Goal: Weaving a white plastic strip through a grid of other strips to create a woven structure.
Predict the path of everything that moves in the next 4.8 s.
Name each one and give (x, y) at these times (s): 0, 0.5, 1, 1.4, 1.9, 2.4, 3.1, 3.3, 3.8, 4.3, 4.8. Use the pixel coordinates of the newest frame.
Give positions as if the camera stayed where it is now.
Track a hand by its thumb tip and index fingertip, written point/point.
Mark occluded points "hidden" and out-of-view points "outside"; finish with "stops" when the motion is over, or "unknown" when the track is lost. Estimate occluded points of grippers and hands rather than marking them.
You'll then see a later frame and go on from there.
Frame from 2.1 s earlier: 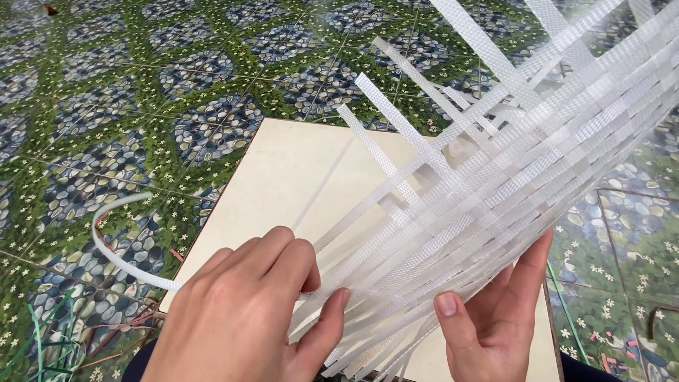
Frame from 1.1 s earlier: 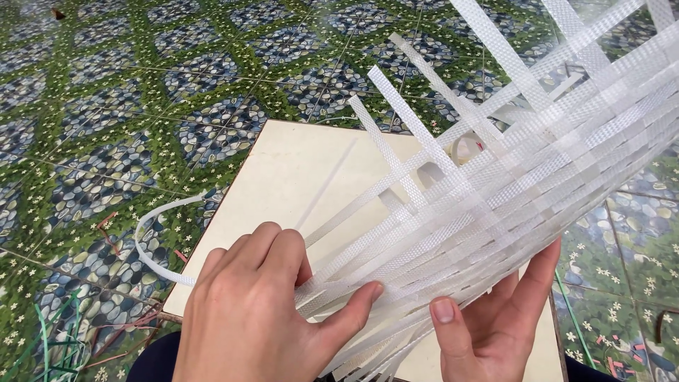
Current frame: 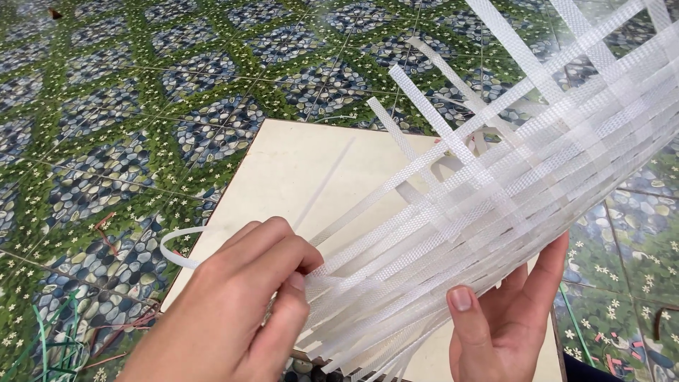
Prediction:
white woven plastic basket: (520, 191) (518, 191) (519, 186) (509, 184) (505, 187) (503, 180) (515, 173) (510, 173) (503, 169) (498, 172) (503, 175)
curled white plastic strip: (197, 265) (238, 292) (214, 279) (297, 281) (315, 258) (338, 273) (313, 228) (319, 231) (320, 225) (301, 221) (291, 222)
left hand: (302, 277)/(316, 285) (271, 301)/(302, 263) (255, 289)/(272, 262) (286, 282)/(286, 280) (314, 265)/(319, 258) (322, 270)/(324, 267) (390, 317)/(346, 239) (401, 335)/(347, 239) (387, 342)/(345, 231) (393, 300)/(331, 221) (393, 286)/(324, 220)
right hand: (459, 292)/(559, 225) (460, 299)/(562, 224) (457, 299)/(562, 224) (450, 305)/(552, 226) (451, 312)/(540, 222) (450, 304)/(523, 215) (441, 291)/(534, 223) (430, 297)/(528, 227) (429, 297)/(524, 226) (429, 295)/(524, 228) (435, 294)/(533, 227)

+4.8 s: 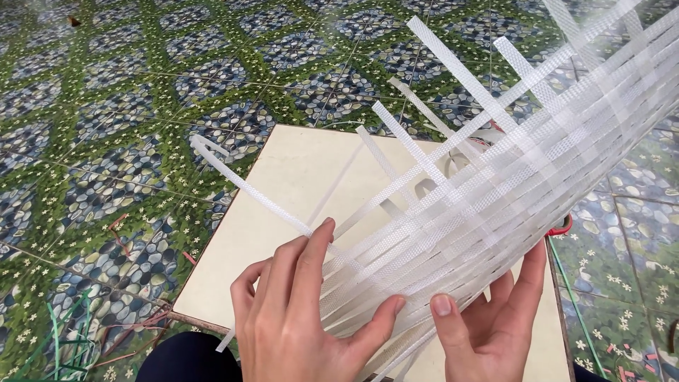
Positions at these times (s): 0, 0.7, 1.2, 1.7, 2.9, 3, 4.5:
white woven plastic basket: (509, 183) (509, 190) (518, 195) (511, 189) (496, 200) (497, 201) (517, 202)
curled white plastic strip: (300, 226) (293, 227) (299, 227) (309, 223) (323, 216) (325, 218) (331, 217)
left hand: (399, 291)/(332, 225) (399, 291)/(330, 227) (409, 301)/(347, 242) (410, 334)/(340, 229) (397, 355)/(343, 222) (397, 354)/(345, 223) (399, 364)/(353, 222)
right hand: (441, 299)/(539, 235) (442, 300)/(537, 240) (452, 302)/(552, 245) (452, 309)/(550, 238) (438, 323)/(543, 239) (438, 321)/(544, 240) (441, 321)/(571, 244)

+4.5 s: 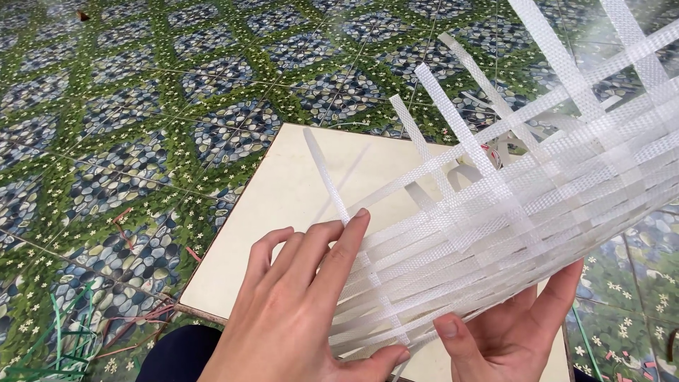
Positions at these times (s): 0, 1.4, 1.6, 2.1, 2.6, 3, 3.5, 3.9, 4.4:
white woven plastic basket: (525, 202) (508, 176) (508, 177) (509, 176) (515, 178) (517, 184) (517, 190) (529, 213) (526, 200)
curled white plastic strip: (343, 212) (308, 211) (313, 214) (319, 211) (325, 211) (336, 215) (345, 217) (360, 220) (353, 218)
left hand: (406, 356)/(364, 217) (399, 310)/(330, 212) (401, 312)/(332, 214) (390, 318)/(338, 213) (393, 319)/(348, 214) (392, 331)/(358, 219) (397, 325)/(368, 222) (408, 342)/(383, 233) (411, 339)/(374, 221)
right hand: (447, 316)/(576, 245) (438, 300)/(543, 231) (440, 298)/(542, 231) (443, 297)/(546, 228) (445, 299)/(559, 231) (446, 301)/(559, 230) (464, 313)/(562, 229) (498, 303)/(606, 244) (491, 293)/(606, 241)

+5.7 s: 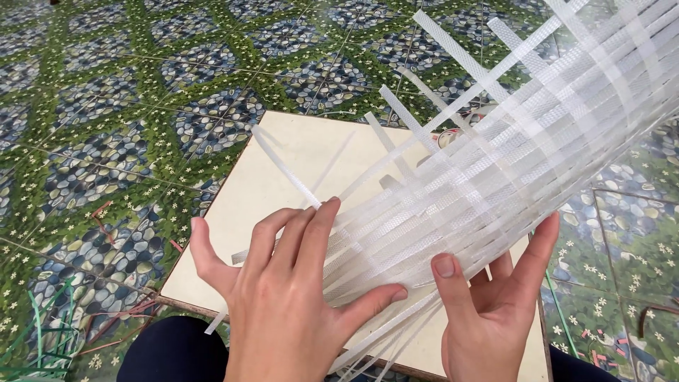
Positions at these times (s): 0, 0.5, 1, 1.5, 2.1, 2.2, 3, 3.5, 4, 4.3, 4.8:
white woven plastic basket: (504, 170) (507, 168) (507, 165) (503, 167) (506, 183) (507, 187) (505, 189) (506, 190) (516, 204) (517, 200) (504, 196)
curled white plastic strip: (312, 198) (323, 199) (321, 201) (323, 201) (329, 197) (330, 197) (326, 196) (328, 194) (344, 193) (344, 191) (337, 194)
left hand: (409, 290)/(332, 205) (386, 322)/(343, 203) (375, 312)/(342, 205) (364, 310)/(342, 205) (366, 305)/(346, 204) (367, 304)/(347, 204) (362, 305)/(344, 205) (357, 295)/(345, 203) (365, 294)/(361, 207) (362, 286)/(362, 204) (362, 264)/(353, 203)
right hand: (445, 261)/(556, 217) (459, 258)/(559, 219) (450, 261)/(557, 214) (450, 274)/(555, 211) (442, 278)/(551, 212) (439, 276)/(547, 208) (436, 273)/(549, 198) (438, 270)/(547, 199) (458, 275)/(570, 206) (442, 261)/(560, 199) (442, 268)/(553, 204)

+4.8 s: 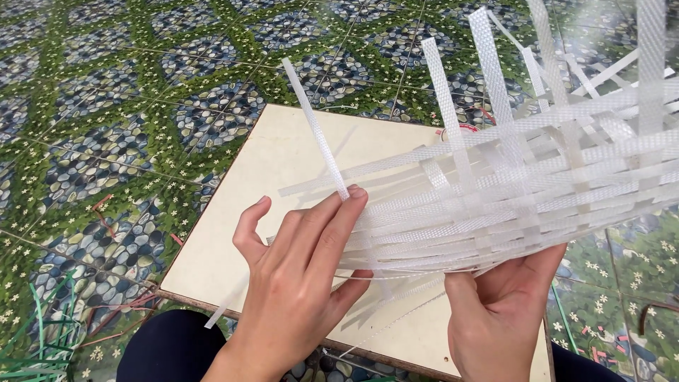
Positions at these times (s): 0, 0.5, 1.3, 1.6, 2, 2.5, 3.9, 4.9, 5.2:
white woven plastic basket: (515, 191) (516, 188) (517, 187) (519, 180) (516, 167) (515, 158) (527, 154) (530, 158) (530, 160)
curled white plastic strip: (342, 188) (345, 189) (340, 185) (344, 182) (331, 184) (319, 184) (323, 187) (336, 191) (339, 192)
left hand: (366, 260)/(358, 197) (372, 289)/(360, 198) (371, 309)/(357, 199) (373, 319)/(363, 190) (387, 294)/(351, 193) (403, 281)/(339, 190) (399, 285)/(346, 198) (386, 292)/(357, 198) (373, 286)/(358, 202)
right hand: (448, 264)/(564, 200) (452, 267)/(565, 201) (487, 264)/(571, 198) (489, 258)/(562, 192) (475, 244)/(548, 187) (467, 240)/(540, 181) (466, 242)/(537, 185) (461, 239)/(539, 183) (460, 240)/(536, 185)

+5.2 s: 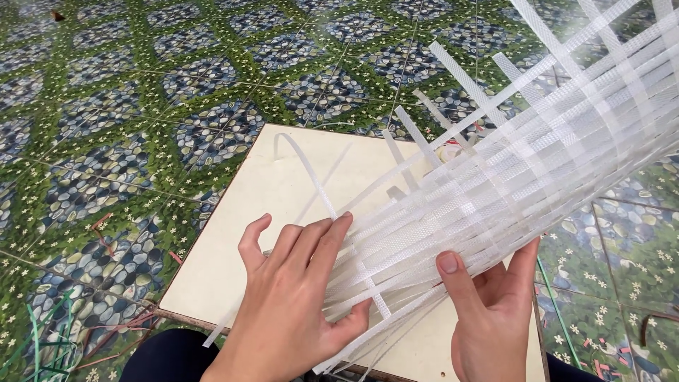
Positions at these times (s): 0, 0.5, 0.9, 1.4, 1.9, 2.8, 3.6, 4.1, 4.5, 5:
left hand: (366, 302)/(350, 220) (364, 300)/(348, 220) (362, 302)/(347, 219) (364, 302)/(348, 221) (364, 302)/(351, 220) (377, 301)/(353, 217) (363, 299)/(349, 217) (349, 284)/(347, 220) (352, 291)/(348, 220) (347, 303)/(347, 221)
right hand: (447, 256)/(519, 201) (450, 260)/(516, 201) (420, 281)/(507, 195) (422, 285)/(498, 204) (424, 276)/(508, 201) (425, 269)/(506, 207) (420, 272)/(498, 205) (419, 273)/(497, 206) (419, 272)/(498, 200) (418, 274)/(493, 200)

